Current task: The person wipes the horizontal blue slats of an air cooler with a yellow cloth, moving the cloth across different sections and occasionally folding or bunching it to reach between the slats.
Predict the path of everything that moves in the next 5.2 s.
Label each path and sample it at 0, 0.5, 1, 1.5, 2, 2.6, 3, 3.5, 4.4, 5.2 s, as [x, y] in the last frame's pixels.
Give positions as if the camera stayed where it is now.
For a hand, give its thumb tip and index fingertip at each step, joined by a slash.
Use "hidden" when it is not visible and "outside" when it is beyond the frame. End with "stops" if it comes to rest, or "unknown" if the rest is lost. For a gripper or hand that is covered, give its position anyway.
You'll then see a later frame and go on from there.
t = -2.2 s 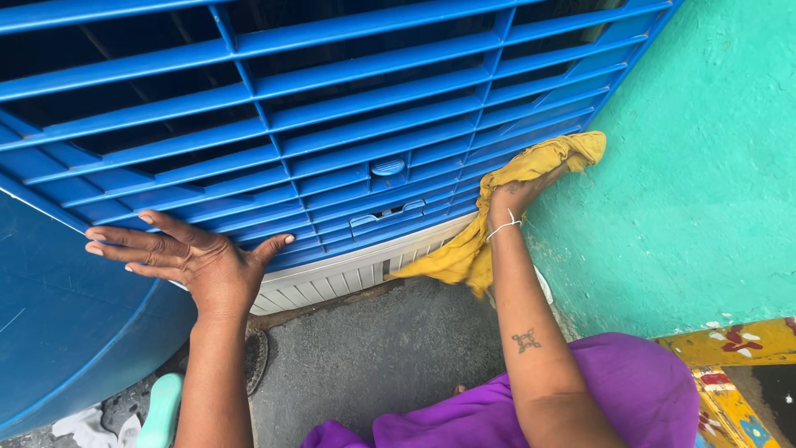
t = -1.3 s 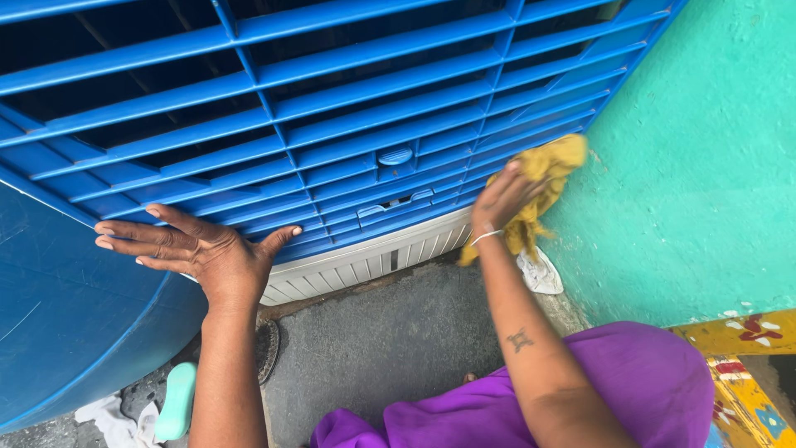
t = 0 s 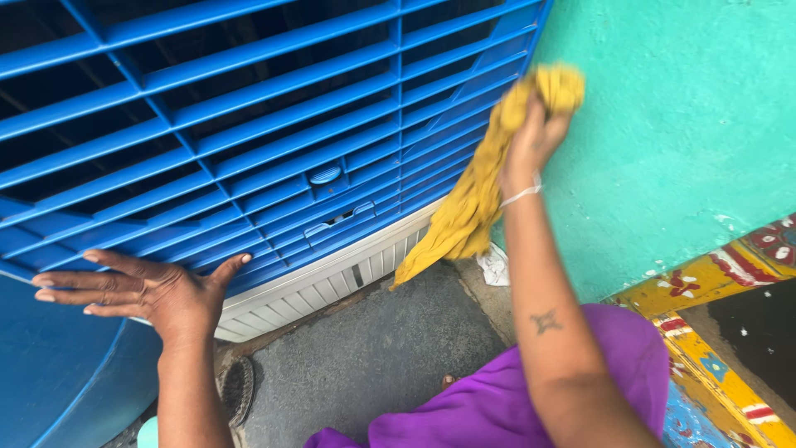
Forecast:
yellow cloth: [483, 174] [474, 206] [509, 110] [496, 156] [470, 211] [496, 154] [499, 162] [502, 148] [527, 99] [530, 82]
left hand: [227, 274]/[92, 273] [228, 274]/[89, 273] [228, 274]/[81, 273] [228, 275]/[85, 277] [220, 273]/[91, 277] [233, 267]/[87, 276] [232, 270]/[88, 273] [242, 265]/[94, 266] stops
right hand: [534, 97]/[549, 79] [488, 157]/[496, 139] [531, 89]/[533, 82] [541, 104]/[529, 96] [508, 144]/[509, 132] [543, 73]/[530, 67] [543, 89]/[523, 81] [538, 95]/[525, 79] [568, 39]/[544, 21] [492, 100]/[514, 84]

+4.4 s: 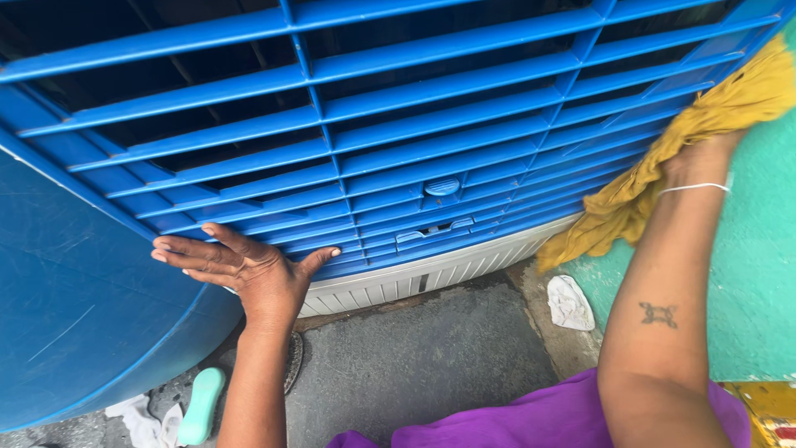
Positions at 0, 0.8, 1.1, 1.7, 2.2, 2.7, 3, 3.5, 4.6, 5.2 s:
yellow cloth: [672, 143] [682, 124] [588, 167] [565, 183] [538, 196] [462, 236] [558, 201] [449, 237] [530, 205] [498, 224]
right hand: [755, 85]/[724, 56] [628, 136]/[658, 121] [507, 170]/[559, 150] [573, 170]/[616, 156] [541, 185]/[575, 164] [416, 242]/[453, 208] [546, 182]/[583, 169] [414, 252]/[438, 214] [572, 172]/[612, 164] [507, 211]/[547, 191]

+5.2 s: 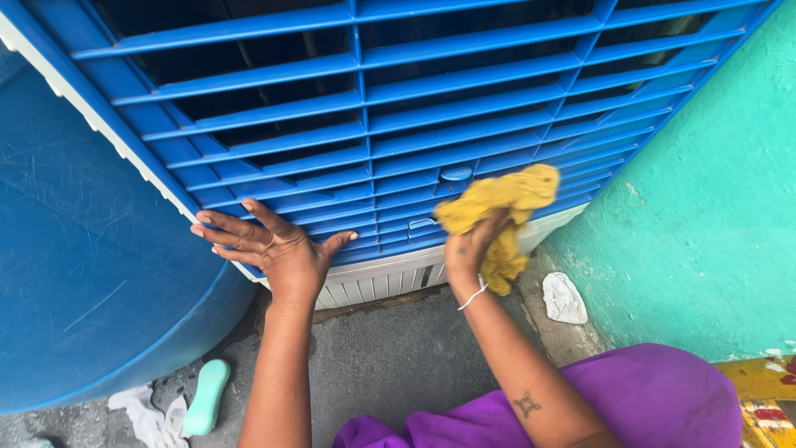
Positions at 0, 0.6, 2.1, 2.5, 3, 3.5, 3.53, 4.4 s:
yellow cloth: [500, 209] [570, 201] [161, 210] [240, 281] [123, 148] [210, 251] [210, 253] [296, 234]
left hand: [350, 237]/[244, 208] [347, 237]/[242, 208] [209, 173]/[138, 159] [266, 270]/[219, 262] [174, 160]/[114, 133] [223, 246]/[171, 241] [220, 249]/[165, 243] [350, 211]/[329, 196]
right hand: [508, 196]/[545, 178] [569, 182]/[597, 179] [441, 141]/[451, 90] [432, 134]/[444, 85] [437, 134]/[458, 88] [438, 130]/[458, 83] [437, 131]/[457, 83] [514, 147]/[551, 103]

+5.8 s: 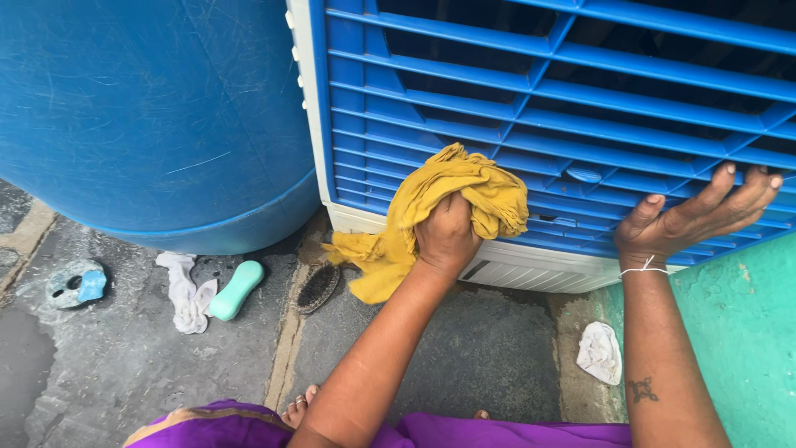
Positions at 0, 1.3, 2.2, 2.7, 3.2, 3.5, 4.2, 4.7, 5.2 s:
yellow cloth: [429, 205] [423, 201] [397, 199] [421, 206] [468, 214] [468, 226] [468, 227] [454, 229] [485, 201]
left hand: [482, 199]/[469, 172] [466, 196]/[465, 172] [412, 176]/[385, 153] [464, 197]/[459, 169] [463, 184]/[473, 161] [467, 197]/[475, 177] [468, 188]/[475, 166] [467, 209]/[473, 173] [477, 194]/[489, 166]

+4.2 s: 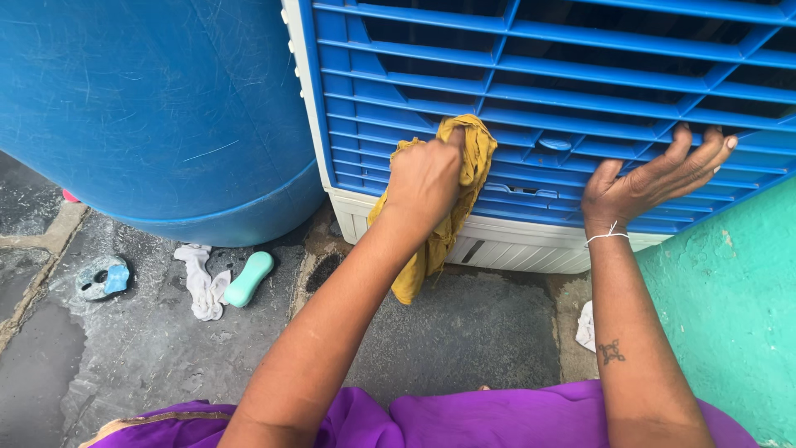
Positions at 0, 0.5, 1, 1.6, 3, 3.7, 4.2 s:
yellow cloth: [445, 199] [430, 199] [456, 172] [450, 181] [451, 186] [431, 195] [427, 202]
left hand: [443, 163]/[448, 143] [442, 181]/[444, 147] [449, 166]/[458, 140] [455, 165]/[458, 150] [447, 148]/[447, 124] [416, 147]/[418, 121] [427, 161]/[429, 122]

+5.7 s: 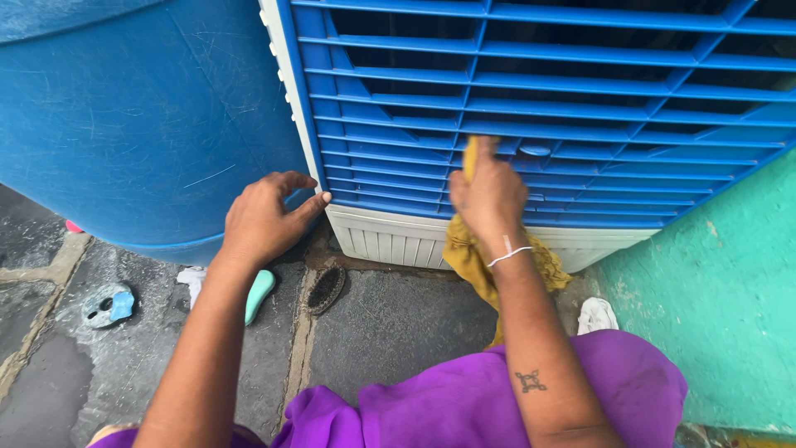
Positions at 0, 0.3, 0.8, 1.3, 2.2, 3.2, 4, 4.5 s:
yellow cloth: [479, 249] [435, 242] [455, 239] [468, 242] [467, 237] [424, 235] [440, 225] [435, 225]
left hand: [330, 198]/[309, 186] [331, 182]/[287, 112] [394, 180]/[297, 131] stops
right hand: [456, 175]/[487, 137] [452, 171]/[478, 129] [453, 175]/[473, 143] [478, 172]/[495, 155] [471, 167]/[481, 165] [494, 178]/[485, 157] [519, 164]/[493, 153] [474, 172]/[461, 159]

